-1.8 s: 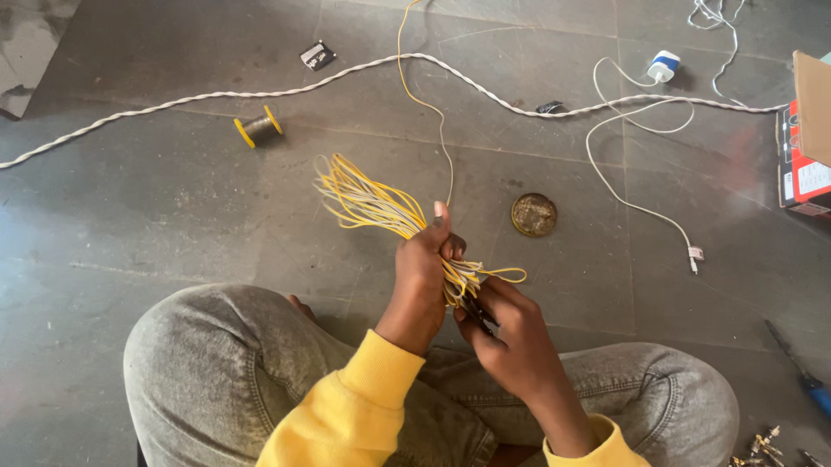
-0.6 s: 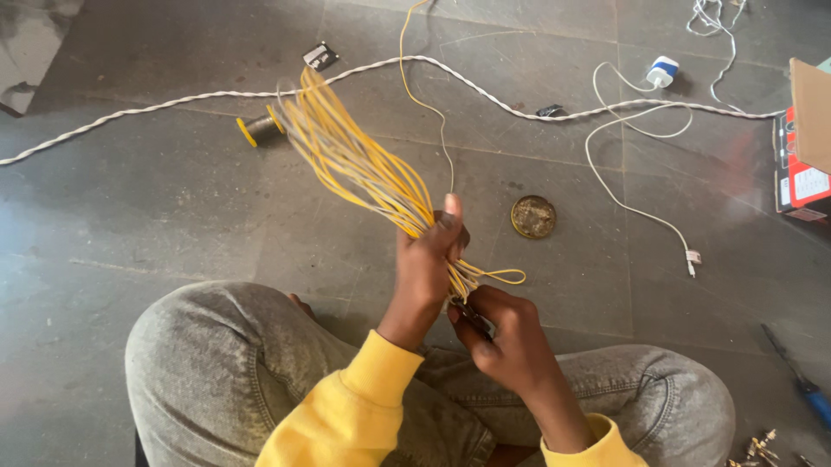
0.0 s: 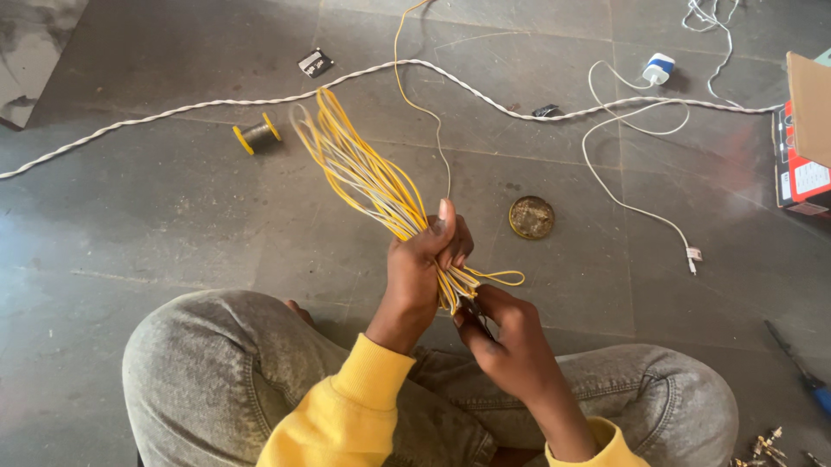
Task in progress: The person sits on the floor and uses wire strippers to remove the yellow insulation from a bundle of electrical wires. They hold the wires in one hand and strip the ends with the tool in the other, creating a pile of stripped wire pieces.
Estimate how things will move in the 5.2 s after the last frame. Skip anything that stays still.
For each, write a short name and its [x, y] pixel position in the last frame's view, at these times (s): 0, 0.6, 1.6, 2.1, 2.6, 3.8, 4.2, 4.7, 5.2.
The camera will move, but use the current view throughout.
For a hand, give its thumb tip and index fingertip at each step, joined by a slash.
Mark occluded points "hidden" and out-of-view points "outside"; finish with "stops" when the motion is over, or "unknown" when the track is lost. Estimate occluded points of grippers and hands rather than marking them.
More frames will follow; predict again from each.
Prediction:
bundle of yellow and white wires: [396, 210] [405, 212] [411, 215] [418, 208] [418, 206] [387, 234] [401, 242] [409, 235] [431, 239]
wire strippers with red and blue handles: [482, 318] [480, 318] [481, 323] [483, 325] [480, 328] [504, 307] [506, 311] [512, 318] [543, 303]
left hand: [444, 198]/[435, 257] [458, 207]/[452, 253] [455, 205]/[443, 260] [473, 211]/[453, 260] [473, 213]/[451, 264] [410, 203]/[420, 244] [415, 200]/[419, 245] [419, 195]/[428, 254] [443, 207]/[443, 269]
right hand: [465, 318]/[463, 307] [467, 318]/[461, 302] [463, 316]/[469, 317] [460, 323]/[454, 320] [462, 323]/[454, 318] [477, 303]/[470, 296] [471, 302]/[470, 297] [470, 306]/[473, 298] [508, 283]/[509, 280]

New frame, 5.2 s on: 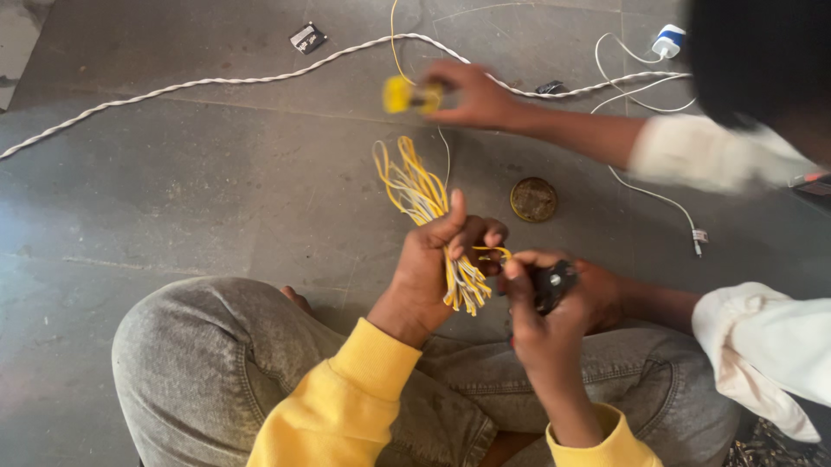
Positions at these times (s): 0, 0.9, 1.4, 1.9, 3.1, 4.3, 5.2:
bundle of yellow and white wires: [435, 223] [386, 194] [355, 201] [336, 210] [362, 226] [363, 224] [402, 210]
wire strippers with red and blue handles: [548, 289] [499, 372] [483, 312] [488, 380] [486, 379] [486, 383] [512, 314]
left hand: [447, 191]/[447, 255] [380, 165]/[390, 266] [357, 170]/[388, 281] [336, 192]/[371, 298] [393, 256]/[383, 336] [384, 246]/[381, 330] [442, 182]/[434, 243]
right hand: [512, 269]/[513, 265] [453, 321]/[462, 294] [495, 250]/[503, 249] [484, 396]/[464, 397] [465, 383]/[465, 406] [468, 392]/[464, 415] [471, 296]/[492, 265]

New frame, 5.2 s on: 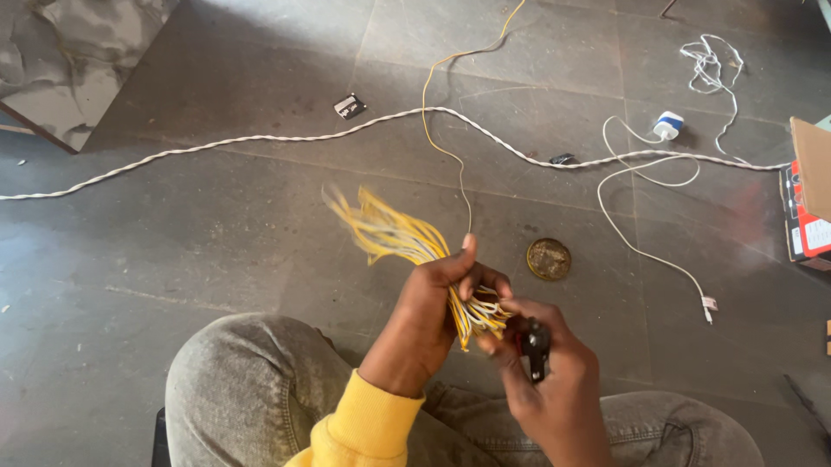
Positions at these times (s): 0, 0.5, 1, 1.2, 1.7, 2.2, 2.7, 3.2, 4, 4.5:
bundle of yellow and white wires: [428, 257] [456, 271] [551, 346] [548, 348] [554, 339] [595, 335] [641, 303] [458, 294] [377, 200] [380, 200]
wire strippers with red and blue handles: [535, 350] [574, 320] [577, 326] [578, 323] [580, 333] [583, 348] [583, 348] [583, 348] [492, 329] [475, 317]
left hand: [465, 234]/[457, 287] [493, 250]/[478, 300] [587, 414]/[558, 443] [581, 396]/[565, 417] [586, 375]/[565, 396] [594, 402]/[546, 417] [573, 353]/[522, 304] [462, 269]/[501, 298] [380, 167]/[387, 178] [376, 167]/[385, 178]
right hand: [489, 339]/[509, 310] [550, 296]/[544, 302] [601, 316]/[540, 298] [599, 291]/[544, 281] [581, 288]/[524, 273] [657, 212]/[648, 267] [689, 243]/[681, 294] [436, 403]/[491, 399] [488, 342]/[489, 329] [465, 315]/[477, 307]

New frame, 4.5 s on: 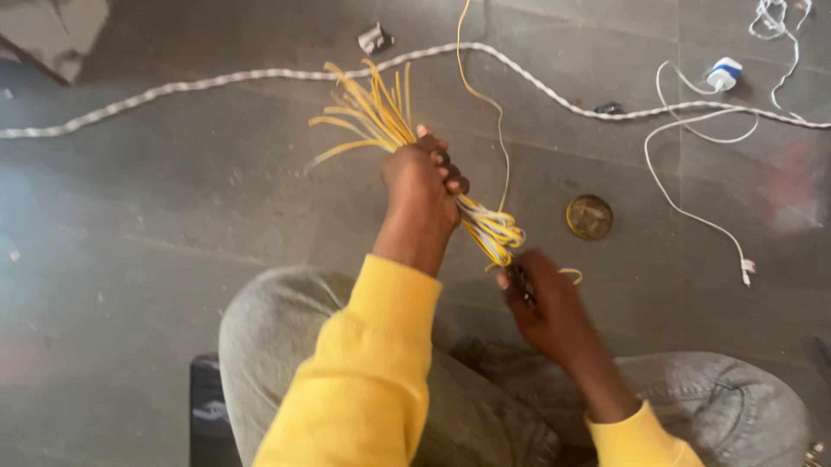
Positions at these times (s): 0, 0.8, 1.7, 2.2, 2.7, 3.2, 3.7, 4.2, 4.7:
bundle of yellow and white wires: [428, 166] [429, 182] [443, 188] [441, 192] [444, 190] [444, 191] [460, 195] stops
wire strippers with red and blue handles: [522, 283] [527, 288] [526, 294] [531, 300] [528, 300] [529, 302] [532, 296] [528, 307] [534, 308]
left hand: [426, 133]/[436, 144] [425, 147]/[433, 158] [443, 148]/[452, 162] [443, 156]/[451, 164] [445, 154]/[454, 167] [448, 153]/[454, 167] [478, 161]/[476, 181] [477, 161]/[474, 180] [468, 167]/[474, 180]
right hand: [507, 282]/[517, 275] [505, 285]/[522, 282] [503, 293]/[502, 257] [506, 294]/[517, 289] [504, 302]/[508, 285] [506, 303]/[514, 287] [525, 306]/[511, 277] [517, 313]/[520, 298] [519, 315]/[511, 289]

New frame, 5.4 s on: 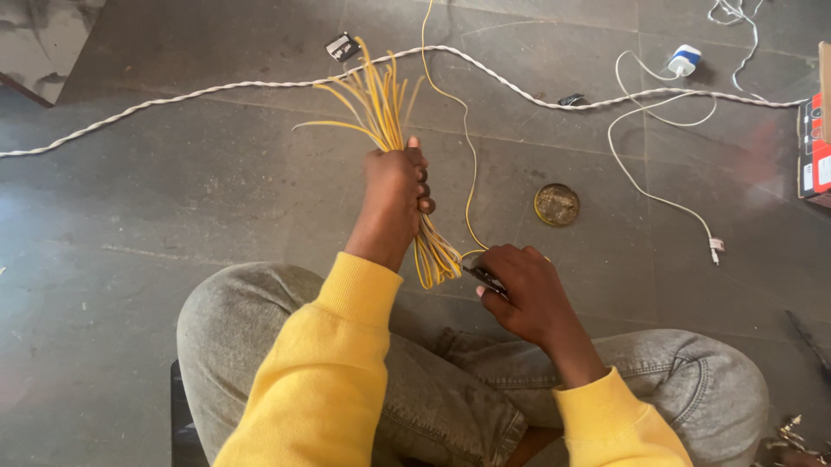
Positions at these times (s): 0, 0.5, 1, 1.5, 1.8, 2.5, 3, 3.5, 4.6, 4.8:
bundle of yellow and white wires: [405, 175] [400, 177] [404, 166] [405, 167] [427, 178] [427, 180] [417, 177] [416, 181] [414, 174] [407, 174]
wire strippers with red and blue handles: [490, 280] [490, 273] [488, 273] [490, 274] [508, 262] [497, 265] [493, 272] [489, 274] [492, 270] [500, 264]
left hand: [419, 142]/[418, 155] [409, 140]/[411, 162] [414, 138]/[409, 154] [415, 140]/[411, 153] [448, 156]/[445, 177] [449, 153]/[441, 175] [436, 148]/[431, 170] [433, 157]/[429, 175] [425, 145]/[421, 166] [419, 142]/[418, 167]
right hand: [481, 292]/[481, 270] [491, 284]/[482, 250] [494, 284]/[485, 257] [493, 283]/[490, 263] [499, 270]/[501, 247] [490, 270]/[492, 255] [490, 282]/[476, 243] [493, 282]/[477, 248] [494, 281]/[483, 251] [501, 276]/[498, 260]

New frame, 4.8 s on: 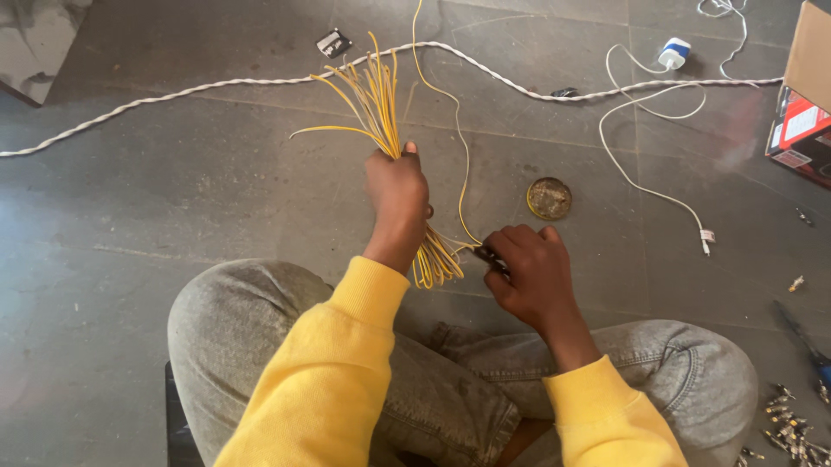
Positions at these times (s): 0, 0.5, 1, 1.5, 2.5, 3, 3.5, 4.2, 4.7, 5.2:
bundle of yellow and white wires: [400, 171] [404, 169] [413, 169] [409, 167] [403, 163] [394, 159] [374, 161] stops
wire strippers with red and blue handles: [495, 259] [486, 270] [498, 262] [490, 264] [491, 264] [493, 263] [482, 264] [475, 267] stops
left hand: [412, 139]/[412, 164] [416, 138]/[414, 161] [427, 138]/[427, 156] [419, 138]/[414, 156] [409, 136]/[403, 149] [401, 133]/[394, 143] [379, 136]/[377, 150] [390, 143]/[384, 155] stops
right hand: [496, 271]/[493, 255] [483, 284]/[476, 257] [488, 273]/[494, 256] [490, 277]/[480, 243] [493, 277]/[481, 240] [494, 278]/[493, 258] [489, 275]/[477, 243] [480, 276]/[469, 240] [474, 274]/[468, 245] [474, 274]/[473, 249]

